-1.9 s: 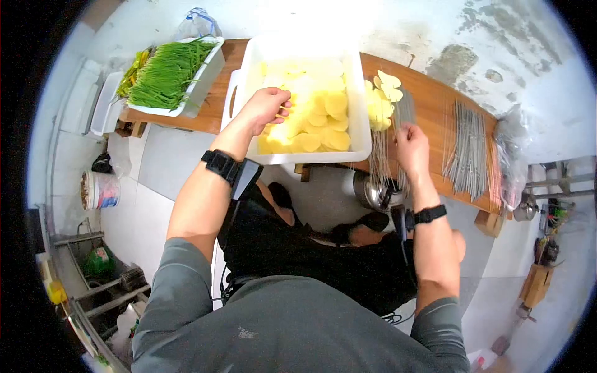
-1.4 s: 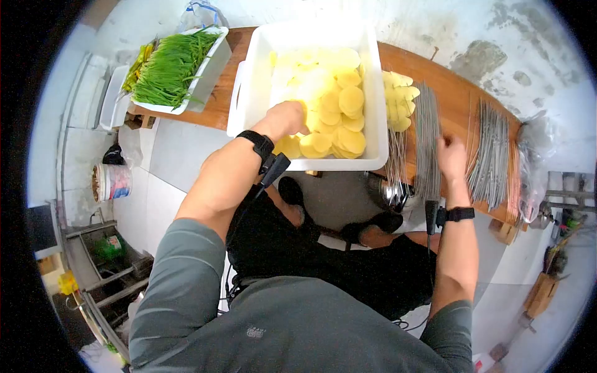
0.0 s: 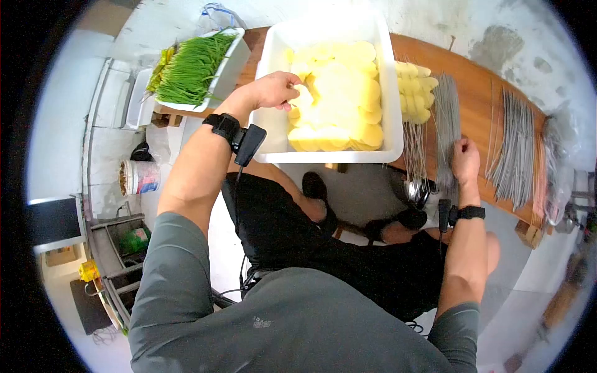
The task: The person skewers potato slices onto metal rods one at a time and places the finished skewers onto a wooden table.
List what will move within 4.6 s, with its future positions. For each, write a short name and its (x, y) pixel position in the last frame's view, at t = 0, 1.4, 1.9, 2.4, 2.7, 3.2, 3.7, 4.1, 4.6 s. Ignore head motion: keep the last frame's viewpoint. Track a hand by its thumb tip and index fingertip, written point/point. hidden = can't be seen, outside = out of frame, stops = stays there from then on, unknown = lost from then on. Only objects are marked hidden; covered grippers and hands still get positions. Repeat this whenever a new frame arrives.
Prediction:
potato slice: hidden (304, 98) (306, 97) (310, 99) (301, 98) (307, 102) (319, 111) (327, 115) (368, 170)
thin metal skewer: hidden hidden (466, 135) (356, 169) (357, 167) (351, 170) (353, 174) (356, 176) (377, 181)
left hand: (297, 92)/(298, 89) (301, 113)/(300, 107) (307, 94)/(310, 93) (312, 96)/(319, 95) (304, 97)/(310, 92) (312, 102)/(316, 98) (323, 116)/(329, 109) (325, 110)/(329, 104) (363, 166)/(363, 153)
right hand: (458, 138)/(459, 140) (457, 142)/(459, 144) (465, 144)/(465, 142) (367, 199)/(368, 189) (367, 203)/(367, 189) (363, 208)/(364, 193) (361, 207)/(362, 194) (360, 210)/(362, 198) (377, 192)/(377, 183)

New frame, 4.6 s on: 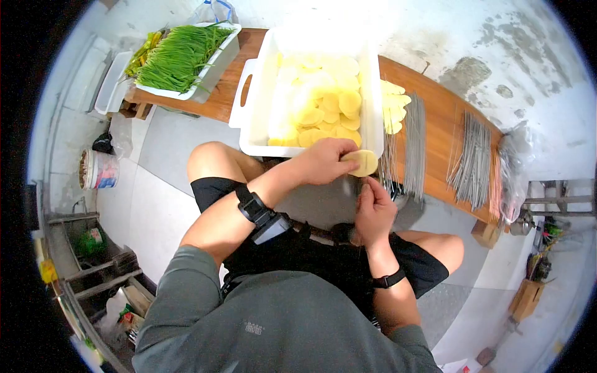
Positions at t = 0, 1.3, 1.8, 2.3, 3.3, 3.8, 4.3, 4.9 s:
potato slice: (360, 163) (349, 174) (360, 172) (356, 159) (347, 175) (343, 178) (340, 180) (337, 180)
potato slice: hidden hidden (325, 77) (325, 74) (312, 100) (313, 102) (314, 104) (307, 103)
thin metal skewer: (363, 175) (351, 172) (362, 171) (358, 157) (348, 173) (344, 175) (342, 176) (339, 175)
left hand: (358, 159)/(354, 150) (315, 127)/(315, 121) (325, 83)/(319, 70) (323, 68)/(318, 67) (318, 101)/(320, 97) (319, 102)/(323, 98) (319, 105)/(323, 102) (312, 106)/(315, 103)
right hand: (364, 185)/(363, 177) (357, 193)/(354, 187) (368, 191)/(365, 187) (366, 180)/(363, 173) (354, 198)/(351, 190) (351, 204)/(349, 193) (347, 205)/(347, 196) (345, 203)/(346, 192)

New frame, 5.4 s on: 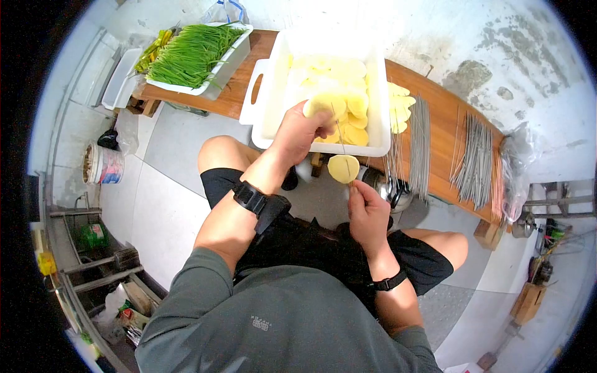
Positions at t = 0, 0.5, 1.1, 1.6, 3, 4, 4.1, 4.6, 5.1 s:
potato slice: (343, 168) (344, 168) (343, 168) (345, 157) (327, 130) (320, 132) (321, 135) (321, 132) (321, 127)
potato slice: (325, 106) (326, 107) (328, 108) (338, 125) (315, 102) (310, 106) (312, 108) (310, 108) (306, 98)
thin metal skewer: (347, 165) (348, 166) (348, 166) (351, 159) (321, 153) (315, 157) (314, 159) (318, 162) (315, 153)
thin metal skewer: hidden hidden hidden hidden hidden hidden hidden (420, 151) (407, 187)
left hand: (330, 110)/(334, 105) (330, 104)/(332, 101) (333, 105)/(333, 104) (344, 122)/(342, 115) (320, 113)/(326, 106) (315, 114)/(320, 107) (316, 114)/(321, 109) (314, 115)/(321, 113) (309, 111)/(316, 111)
right hand: (353, 186)/(351, 181) (352, 188)/(350, 182) (352, 185)/(348, 179) (354, 173)/(348, 169) (423, 153)/(427, 155) (420, 149)/(424, 155) (420, 149)/(424, 154) (420, 150)/(424, 154) (408, 188)/(407, 191)

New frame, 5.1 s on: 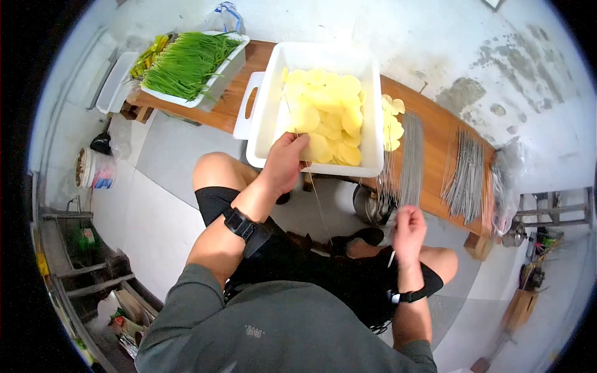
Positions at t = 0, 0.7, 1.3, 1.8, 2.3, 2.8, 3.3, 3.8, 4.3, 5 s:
potato slice: (316, 148) (319, 135) (324, 134) (330, 141) (329, 143) (330, 145) (335, 153) (335, 153) (334, 156) (337, 158)
potato slice: (302, 119) (309, 110) (311, 107) (319, 111) (316, 114) (317, 115) (322, 123) (320, 122) (321, 124) (323, 129)
thin metal skewer: (310, 174) (317, 168) (318, 168) (323, 173) (325, 176) (326, 177) (329, 181) (331, 182) (332, 184) (335, 186)
thin metal skewer: (399, 207) (337, 192) (339, 196) (341, 195) (340, 190) (340, 190) (343, 189) stops
left hand: (305, 133)/(311, 132) (310, 121)/(319, 117) (315, 118)/(322, 117) (323, 129)/(325, 119) (323, 130)/(331, 117) (327, 131)/(334, 116) (331, 139)/(337, 127) (329, 131)/(333, 117) (331, 134)/(336, 123) (332, 139)/(337, 123)
right hand: (400, 208)/(398, 210) (347, 229)/(349, 218) (349, 229)/(350, 221) (347, 230)/(348, 218) (346, 226)/(347, 216) (346, 226)/(347, 215) (348, 223)/(349, 213) (348, 225)/(349, 215) (349, 226)/(350, 216) (353, 228)/(353, 218)

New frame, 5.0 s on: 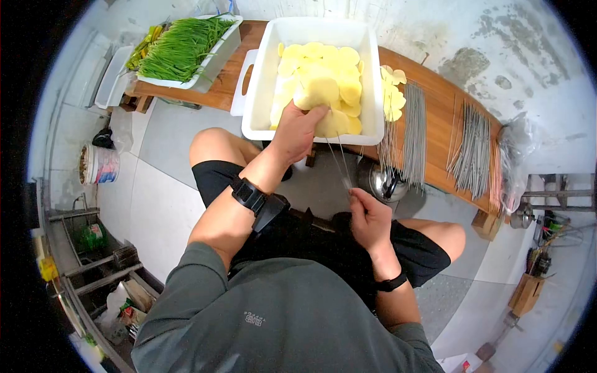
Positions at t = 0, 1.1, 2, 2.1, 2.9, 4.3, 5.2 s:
potato slice: (332, 124) (329, 122) (333, 126) (333, 126) (337, 140) (343, 148) (409, 99)
potato slice: (316, 94) (313, 93) (317, 96) (318, 96) (326, 110) (337, 119) (407, 82)
thin metal skewer: (332, 153) (330, 151) (334, 154) (334, 154) (340, 163) (341, 169) (407, 124)
thin metal skewer: (343, 157) (342, 152) (345, 155) (345, 155) (350, 163) (353, 169) (413, 124)
left hand: (326, 104)/(330, 87) (324, 103)/(329, 86) (327, 105)/(333, 93) (327, 106)/(333, 94) (326, 104)/(334, 97) (332, 101)/(342, 105) (325, 142)/(321, 122)
right hand: (353, 198)/(353, 187) (352, 189)/(346, 185) (352, 189)/(346, 186) (352, 189)/(346, 187) (355, 188)/(352, 183) (352, 187)/(352, 181) (410, 130)/(412, 127)

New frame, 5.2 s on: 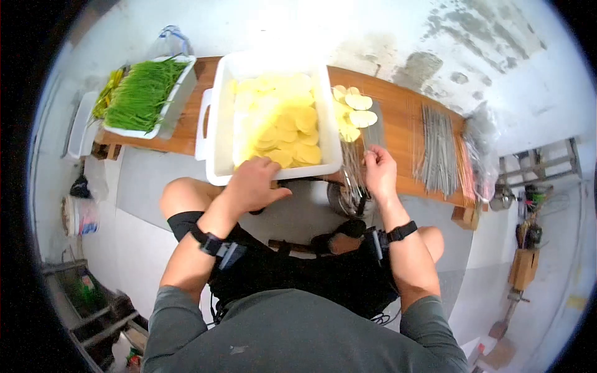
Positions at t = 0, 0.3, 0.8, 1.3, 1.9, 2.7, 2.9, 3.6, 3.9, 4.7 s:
white plastic tub of potato slices: (272, 116) (270, 115) (260, 113) stops
potato slice: (363, 118) (347, 119) hidden hidden hidden hidden hidden hidden hidden hidden
potato slice: (359, 102) (343, 102) hidden hidden hidden hidden hidden hidden hidden hidden
pile of potato skewers: (350, 134) (347, 132) (343, 131) (338, 120) (338, 120) (336, 130) stops
left hand: (285, 180)/(278, 161) (270, 176)/(267, 170) (248, 166)/(246, 156) (265, 121)/(260, 113) (266, 112)/(262, 107) (274, 124)/(268, 120) (272, 122)/(267, 118) (279, 125)/(273, 120) stops
right hand: (369, 150)/(370, 146) (348, 145)/(351, 140) (362, 143)/(368, 141) (392, 103)/(387, 93) (393, 93)/(398, 93) (334, 151)/(360, 140) (340, 150)/(358, 139) (351, 146)/(361, 140) (341, 146)/(359, 143) (355, 141)/(360, 143)

